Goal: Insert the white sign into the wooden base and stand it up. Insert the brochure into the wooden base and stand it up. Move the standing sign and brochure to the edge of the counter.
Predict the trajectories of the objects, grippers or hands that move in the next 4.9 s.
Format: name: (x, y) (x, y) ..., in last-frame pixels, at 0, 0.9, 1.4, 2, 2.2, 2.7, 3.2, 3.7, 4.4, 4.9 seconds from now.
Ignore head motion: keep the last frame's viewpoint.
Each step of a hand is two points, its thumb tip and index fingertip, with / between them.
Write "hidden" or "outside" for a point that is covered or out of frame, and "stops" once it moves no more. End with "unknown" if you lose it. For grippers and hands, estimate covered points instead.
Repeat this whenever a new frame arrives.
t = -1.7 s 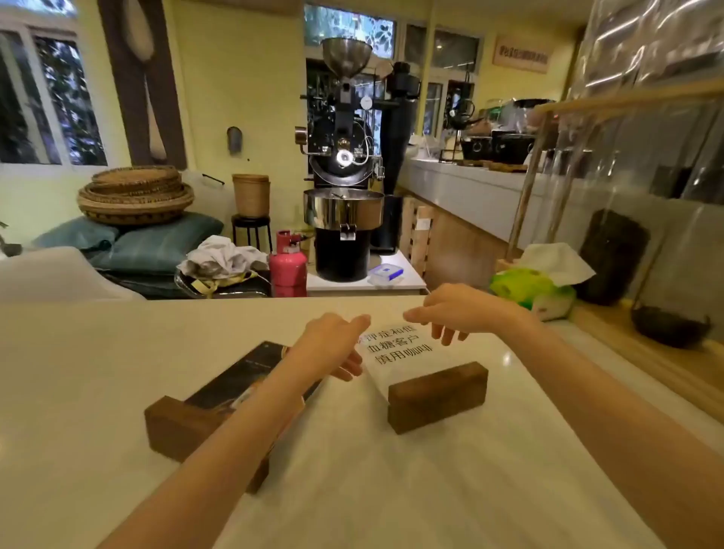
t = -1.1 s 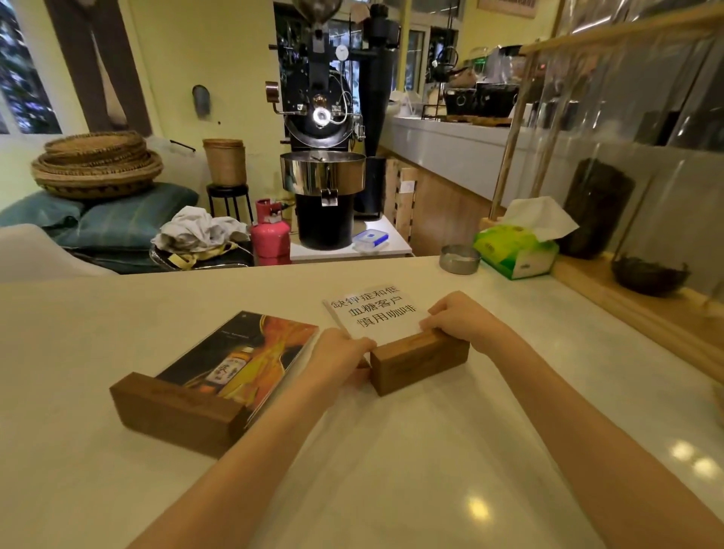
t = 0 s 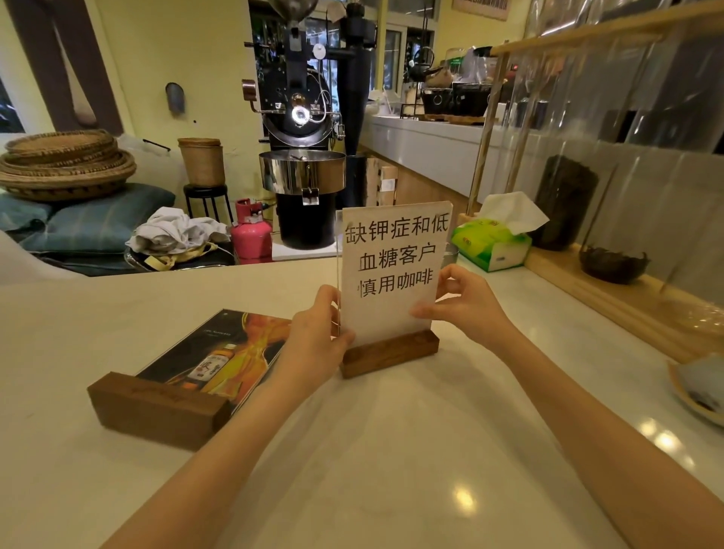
white text sign with wooden base: (391, 289) (394, 287) (394, 287) (394, 287) (394, 287) (394, 287) (394, 287) (396, 290) (530, 288) (620, 286)
black-and-orange brochure with wooden base: (210, 368) (210, 368) (206, 370) (213, 339) (217, 319) (223, 321) (227, 321) (226, 321) (370, 278) (470, 257)
left hand: (353, 327)/(346, 303) (204, 309)/(214, 305) (158, 358)/(171, 358) (176, 344)/(184, 317) (182, 334)/(188, 300) (194, 342)/(201, 308) (213, 369)/(204, 298) (222, 372)/(184, 314) (357, 319)/(332, 272) (456, 291)/(435, 250)
right hand: (410, 312)/(425, 286) (280, 350)/(288, 360) (242, 384)/(239, 386) (251, 348)/(260, 338) (251, 343)/(258, 325) (267, 365)/(273, 340) (385, 301)/(386, 287) (420, 313)/(406, 283) (557, 316)/(545, 288) (643, 324)/(636, 298)

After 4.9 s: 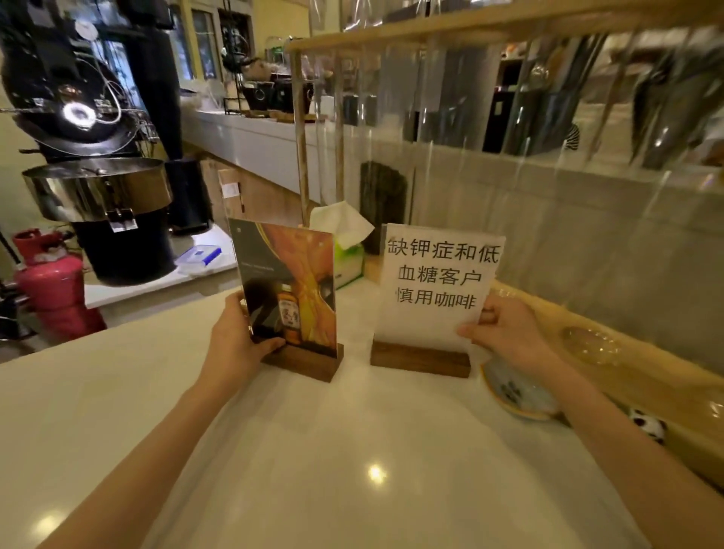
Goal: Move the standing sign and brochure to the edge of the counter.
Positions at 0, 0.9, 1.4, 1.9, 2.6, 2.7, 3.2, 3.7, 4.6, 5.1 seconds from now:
white text sign with wooden base: (434, 300) (467, 289) stops
black-and-orange brochure with wooden base: (291, 298) (370, 262) (373, 261) (373, 258) (391, 250) (392, 248) (398, 246) stops
left hand: (284, 340)/(251, 295) (359, 295)/(339, 249) (369, 305)/(351, 292) (369, 304)/(360, 302) (385, 296)/(381, 293) (387, 294)/(383, 294) (392, 296)/(389, 300) (400, 301)/(398, 305) (422, 314)/(426, 303) (423, 326)/(425, 319)
right hand: (458, 334)/(449, 307) (487, 318)/(488, 298) (452, 180)/(465, 135) (387, 213)/(391, 220) (400, 210)/(401, 212) (402, 209)/(403, 211) (409, 210)/(417, 212) (421, 210)/(435, 209) (453, 218)/(454, 213) (448, 220)/(451, 214)

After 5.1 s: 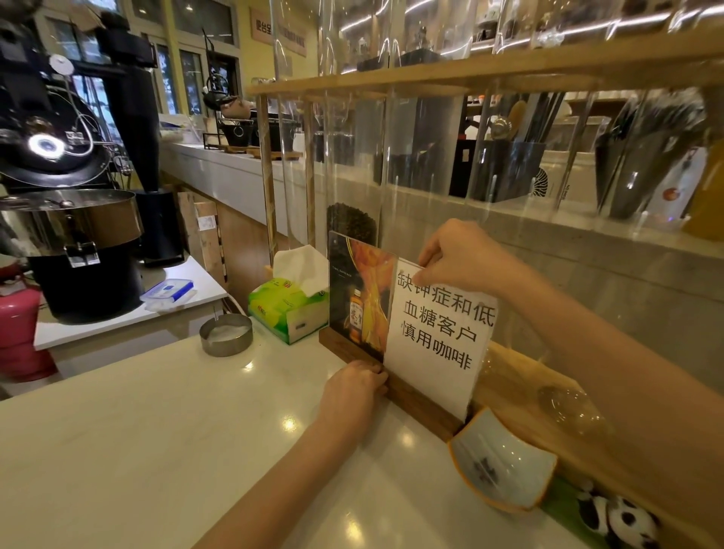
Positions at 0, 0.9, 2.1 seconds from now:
left hand: (387, 387)/(390, 379) (380, 368)/(384, 356) (378, 362)/(377, 362)
right hand: (408, 275)/(413, 268) (369, 253)/(380, 262) (362, 262)/(381, 266)

